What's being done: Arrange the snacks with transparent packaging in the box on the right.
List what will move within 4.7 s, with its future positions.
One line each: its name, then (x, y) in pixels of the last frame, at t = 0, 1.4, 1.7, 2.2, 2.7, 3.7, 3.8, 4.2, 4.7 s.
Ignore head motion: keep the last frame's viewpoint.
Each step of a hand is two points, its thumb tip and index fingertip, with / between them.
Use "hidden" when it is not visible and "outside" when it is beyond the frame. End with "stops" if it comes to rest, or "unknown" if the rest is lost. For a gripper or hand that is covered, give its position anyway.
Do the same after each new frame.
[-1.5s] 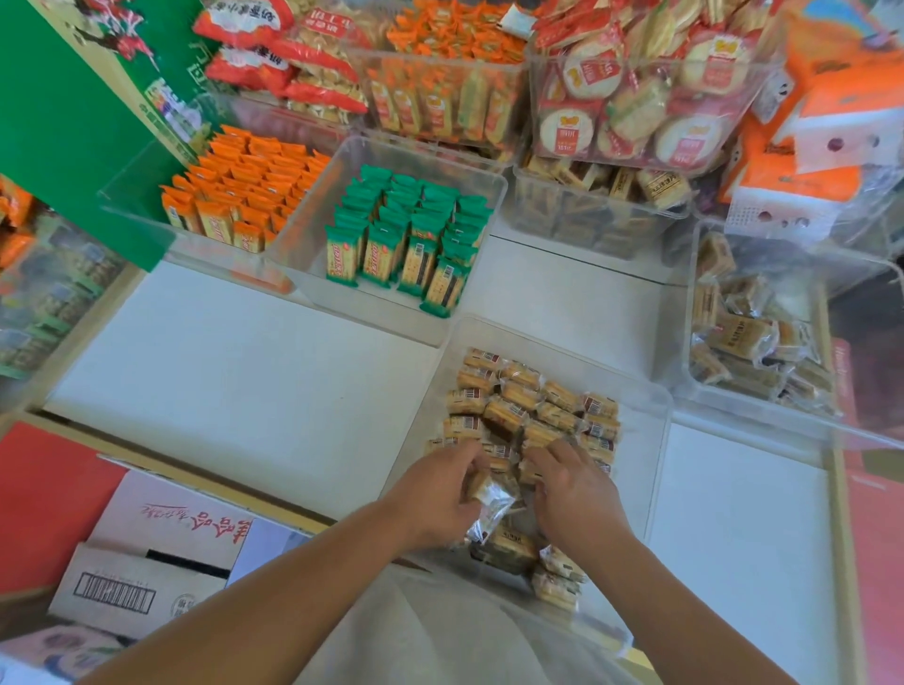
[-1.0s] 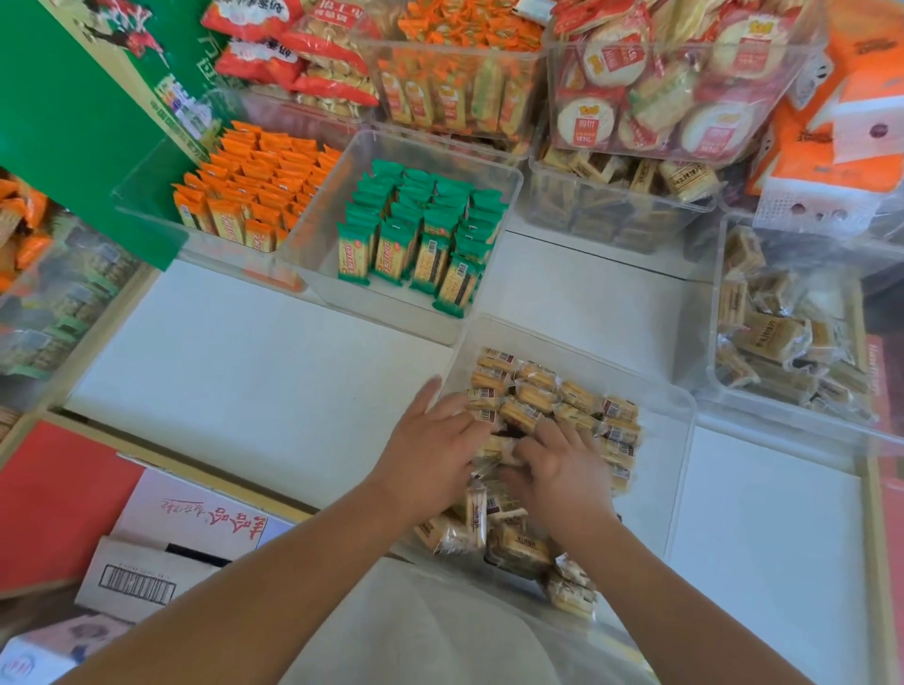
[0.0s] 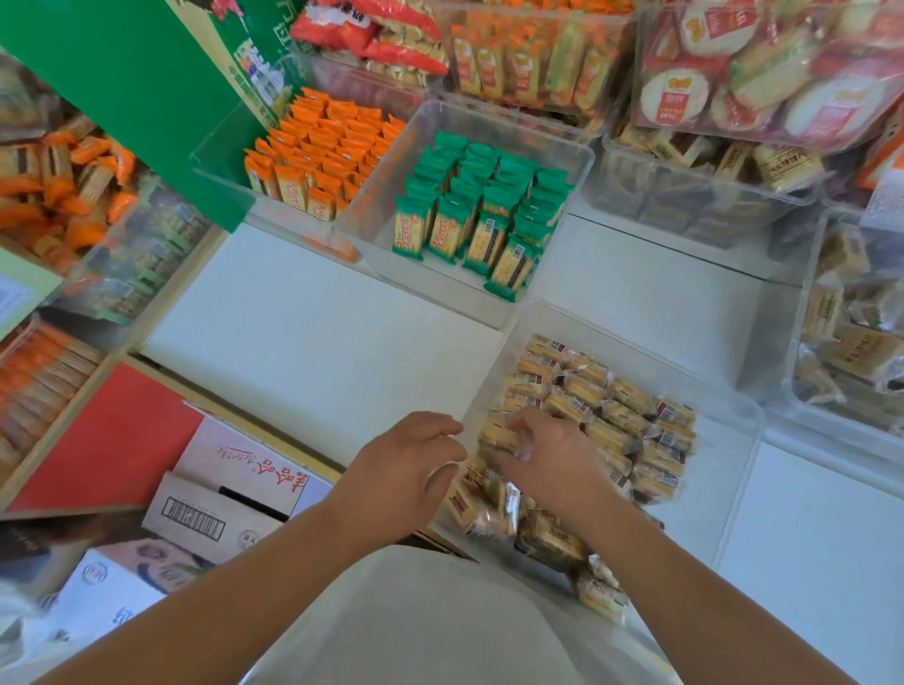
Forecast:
golden snack in clear wrapper: hidden (563, 510) (572, 519) (569, 528) (559, 494) (553, 507) (550, 496) (542, 467) hidden
golden snack in clear wrapper: hidden hidden hidden hidden hidden (615, 488) (615, 488) (587, 483) (584, 490)
left hand: (449, 469)/(461, 457) (567, 513)/(567, 489) (561, 543)/(569, 481) (557, 545)/(575, 493) (562, 515)/(547, 477) (540, 512)/(551, 489) (535, 502)/(548, 478) (537, 512)/(548, 479) (562, 520)/(565, 497)
right hand: (499, 449)/(508, 425) (588, 486)/(596, 457) (587, 504)/(596, 463) (612, 488)/(600, 470) (595, 502)/(582, 492) (612, 512)/(614, 481) (611, 511)/(609, 474) (594, 500)/(592, 467) (564, 515)/(577, 474)

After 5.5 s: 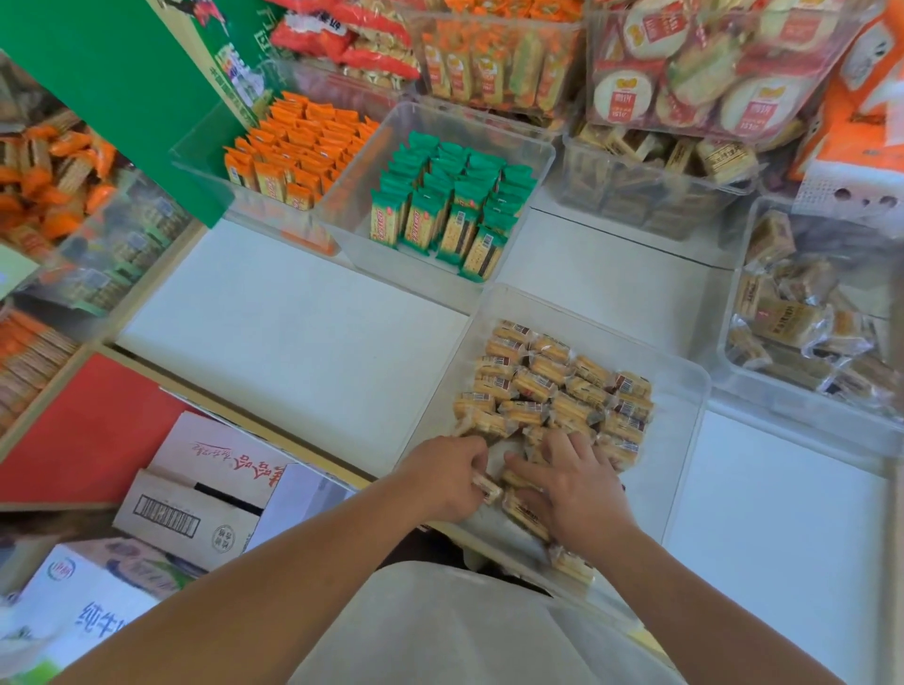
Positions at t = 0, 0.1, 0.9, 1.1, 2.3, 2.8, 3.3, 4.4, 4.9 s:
golden snack in clear wrapper: (483, 484) (488, 482) (486, 450) (524, 469) (608, 509) (615, 532) (599, 489) (513, 466) hidden
left hand: (476, 489)/(483, 467) (485, 485)/(493, 461) (507, 481)/(491, 432) (527, 488)/(521, 440) (535, 516)/(548, 501) (528, 515)/(521, 475) (472, 463)/(500, 426) (420, 450)/(440, 431) (408, 451)/(416, 424)
right hand: (522, 501)/(513, 462) (520, 500)/(509, 460) (496, 483)/(478, 417) (516, 502)/(507, 448) (608, 536)/(607, 487) (612, 558)/(616, 508) (598, 514)/(599, 469) (517, 485)/(525, 454) (454, 456)/(455, 426)

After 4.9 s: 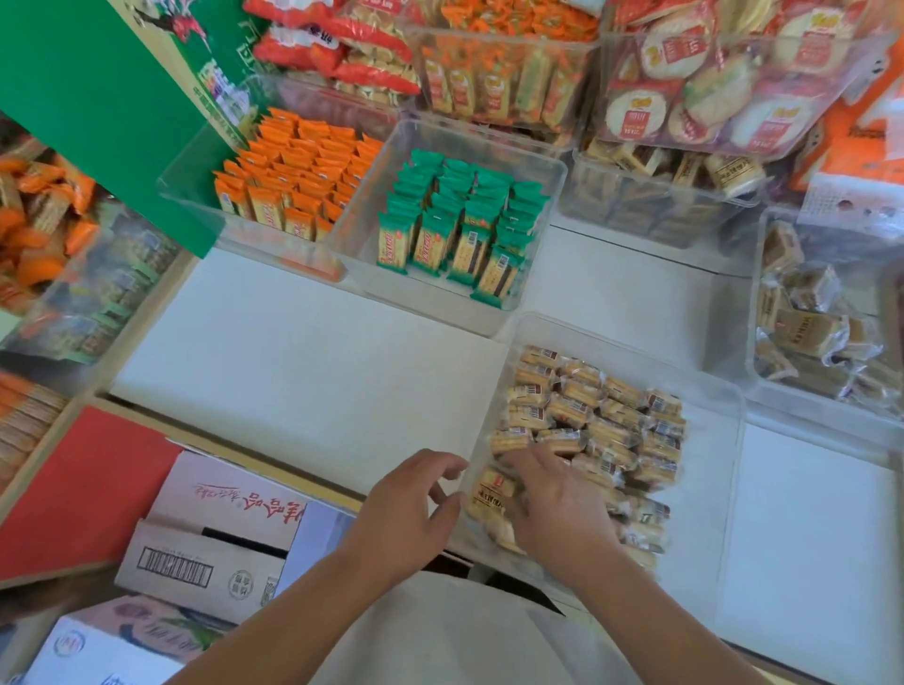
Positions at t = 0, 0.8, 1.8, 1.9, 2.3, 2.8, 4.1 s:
golden snack in clear wrapper: (492, 494) (488, 480) (505, 461) stops
left hand: (463, 494)/(467, 465) (446, 500)/(458, 482) (535, 519)/(541, 521) (525, 530)/(539, 534) (467, 472)/(482, 470) (483, 512)/(496, 517) (488, 521)/(521, 486)
right hand: (505, 492)/(501, 460) (489, 488)/(485, 467) (563, 564)/(546, 511) (548, 564)/(528, 529) (521, 510)/(520, 524) (526, 456)/(543, 457) (551, 504)/(551, 511)

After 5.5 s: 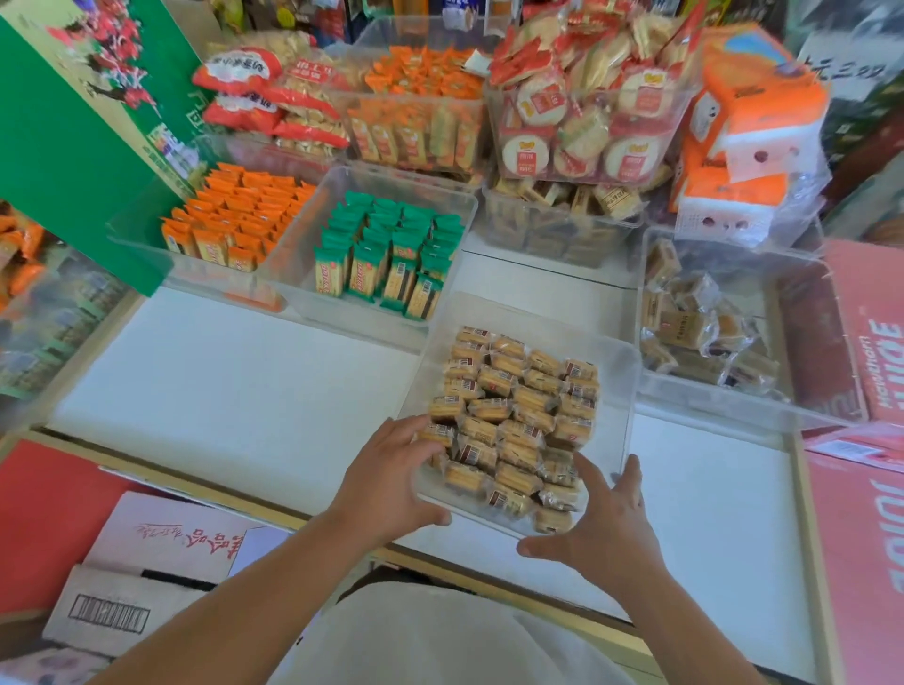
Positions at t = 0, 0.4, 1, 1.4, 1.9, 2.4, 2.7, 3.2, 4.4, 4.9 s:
clear plastic box of golden wrapped snacks: (520, 412) (524, 354) (540, 292) (536, 283) (536, 290) stops
clear plastic box of dark brown wrapped snacks: (742, 332) (742, 332) (742, 332) (742, 332) (741, 324) (761, 388) (755, 464) (743, 531) (634, 489) (634, 489)
left hand: (459, 519)/(448, 446) (483, 443)/(469, 429) (505, 326)/(497, 336) (603, 351)/(599, 356) (676, 368)/(667, 368) (705, 465)/(688, 462) (689, 541)/(664, 539) (619, 516)/(617, 466) (651, 450)/(628, 410) (649, 479)/(625, 435)
right hand: (511, 543)/(574, 449) (529, 462)/(579, 397) (566, 356)/(577, 356) (615, 336)/(620, 346) (736, 377)/(741, 374) (743, 409)/(756, 423) (757, 454)/(759, 432) (733, 486)/(728, 457) (672, 416)/(657, 402) (672, 487)/(623, 428)

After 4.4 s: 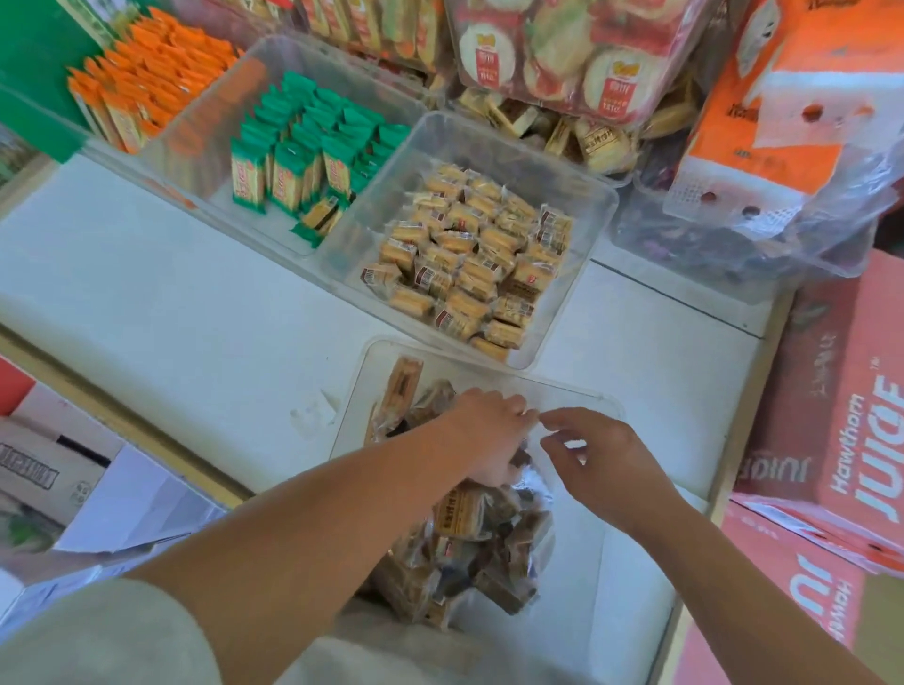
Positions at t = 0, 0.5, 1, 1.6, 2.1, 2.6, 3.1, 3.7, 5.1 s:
dark brown snack in clear wrapper: hidden hidden (532, 439) (552, 419) stops
dark brown snack in clear wrapper: hidden hidden (548, 529) (548, 529) (552, 531) (554, 499) (536, 467) hidden hidden
left hand: (526, 467)/(527, 413) (501, 501)/(506, 441) (472, 468)/(482, 440) (521, 443)/(533, 428) (566, 549)/(560, 497) (562, 498)/(560, 480) (520, 467)/(522, 466) (475, 470)/(502, 447) (503, 519)/(502, 521)
right hand: (548, 440)/(539, 418) (528, 515)/(504, 434) (544, 475)/(558, 450) (595, 434)/(616, 429) (599, 479)/(610, 469) (615, 471)/(620, 468) (532, 472)/(568, 484) (540, 486)/(552, 474) (560, 495)/(559, 503)

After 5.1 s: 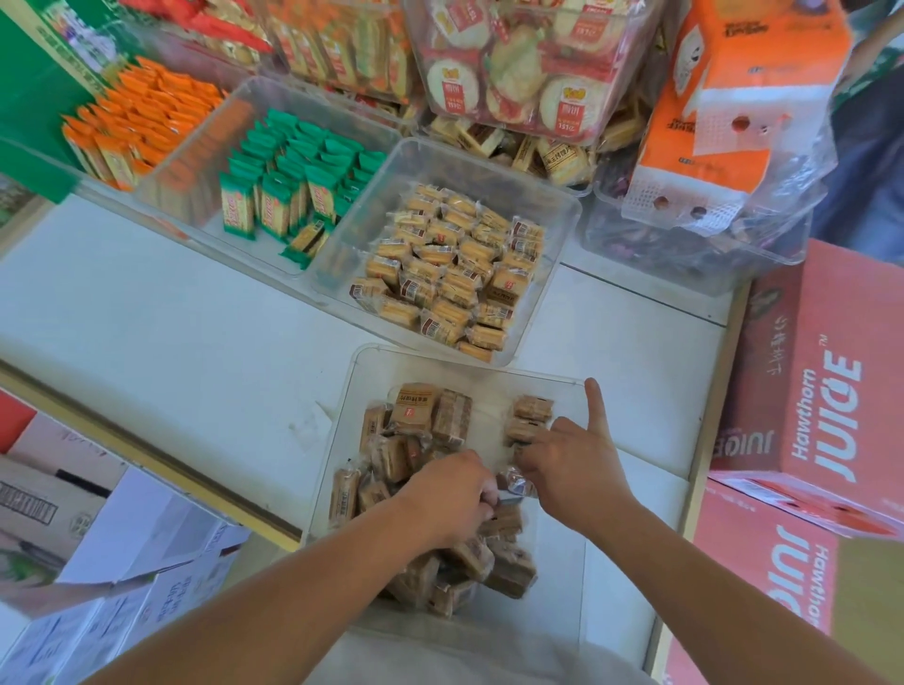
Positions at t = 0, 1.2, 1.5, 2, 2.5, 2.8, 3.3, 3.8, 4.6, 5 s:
dark brown snack in clear wrapper: (508, 487) (488, 409) (491, 402) stops
dark brown snack in clear wrapper: hidden hidden hidden (463, 472) (527, 499) (537, 488) (481, 425) (492, 429) stops
dark brown snack in clear wrapper: hidden hidden hidden hidden hidden (523, 524) (523, 524) (521, 509) (522, 499) hidden
left hand: (495, 506)/(494, 509) (480, 418)/(475, 399) (476, 409)/(471, 392) (450, 467)/(441, 468) (525, 508)/(526, 473) (496, 499)/(483, 478) (464, 504)/(465, 494) (537, 529)/(508, 490) (495, 545)/(499, 510) (503, 509)/(527, 487)
right hand: (546, 481)/(546, 488) (520, 494)/(502, 435) (498, 475)/(495, 431) (507, 444)/(497, 423) (511, 529)/(500, 467) (537, 519)/(528, 468) (489, 441)/(491, 412) (527, 454)/(532, 434) (541, 551)/(541, 517) (538, 495)/(531, 488)

